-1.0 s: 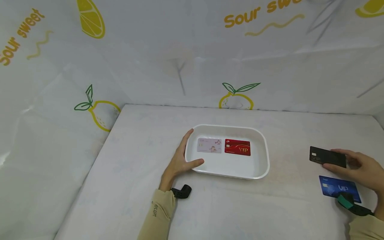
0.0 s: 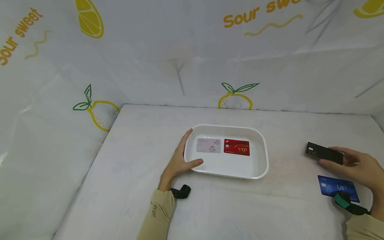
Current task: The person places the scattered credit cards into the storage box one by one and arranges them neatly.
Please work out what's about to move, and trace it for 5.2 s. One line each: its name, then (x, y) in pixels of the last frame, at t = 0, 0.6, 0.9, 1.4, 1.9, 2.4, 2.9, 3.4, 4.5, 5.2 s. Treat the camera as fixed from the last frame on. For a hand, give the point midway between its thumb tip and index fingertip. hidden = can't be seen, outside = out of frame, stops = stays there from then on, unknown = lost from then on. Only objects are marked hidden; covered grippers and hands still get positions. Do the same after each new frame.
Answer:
black VIP card: (325, 153) (321, 149) (319, 148) (309, 146) (294, 146) (285, 146) (272, 147) (261, 148) (235, 150) (220, 154)
right hand: (334, 157) (329, 153) (327, 152) (316, 150) (302, 150) (292, 151) (280, 151) (268, 151) (243, 153) (227, 157)

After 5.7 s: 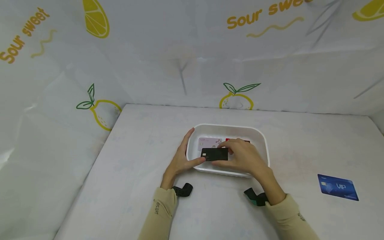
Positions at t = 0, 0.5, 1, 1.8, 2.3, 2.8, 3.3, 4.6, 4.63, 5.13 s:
right hand: (221, 158) (217, 162) (216, 162) (216, 163) (217, 162) (217, 162) (222, 156) (255, 153) (256, 153) (273, 154)

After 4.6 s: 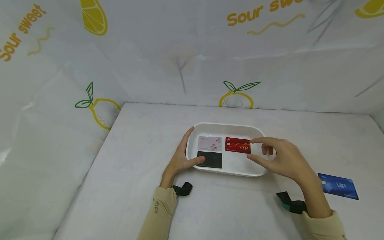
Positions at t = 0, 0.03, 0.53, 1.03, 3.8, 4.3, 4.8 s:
blue VIP card: (338, 186) (338, 186) (338, 186) (338, 186) hidden hidden (338, 178)
right hand: (255, 152) (256, 152) (273, 153) (286, 156) unknown

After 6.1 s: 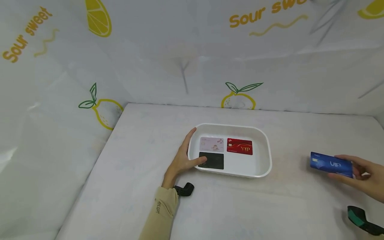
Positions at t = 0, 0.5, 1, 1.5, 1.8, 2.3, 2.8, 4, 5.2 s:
blue VIP card: (331, 165) (321, 161) (309, 160) (298, 159) (291, 158) (275, 156) (262, 154) (242, 159) (240, 161)
right hand: (335, 163) (330, 163) (317, 163) (305, 162) (298, 162) (283, 159) (270, 158) (248, 161) (246, 166)

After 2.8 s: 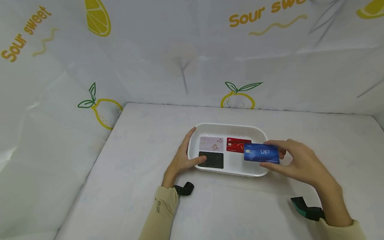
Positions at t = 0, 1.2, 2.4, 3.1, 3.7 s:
blue VIP card: (262, 153) (241, 158) (240, 161) stops
right hand: (269, 157) (247, 160) (246, 165) stops

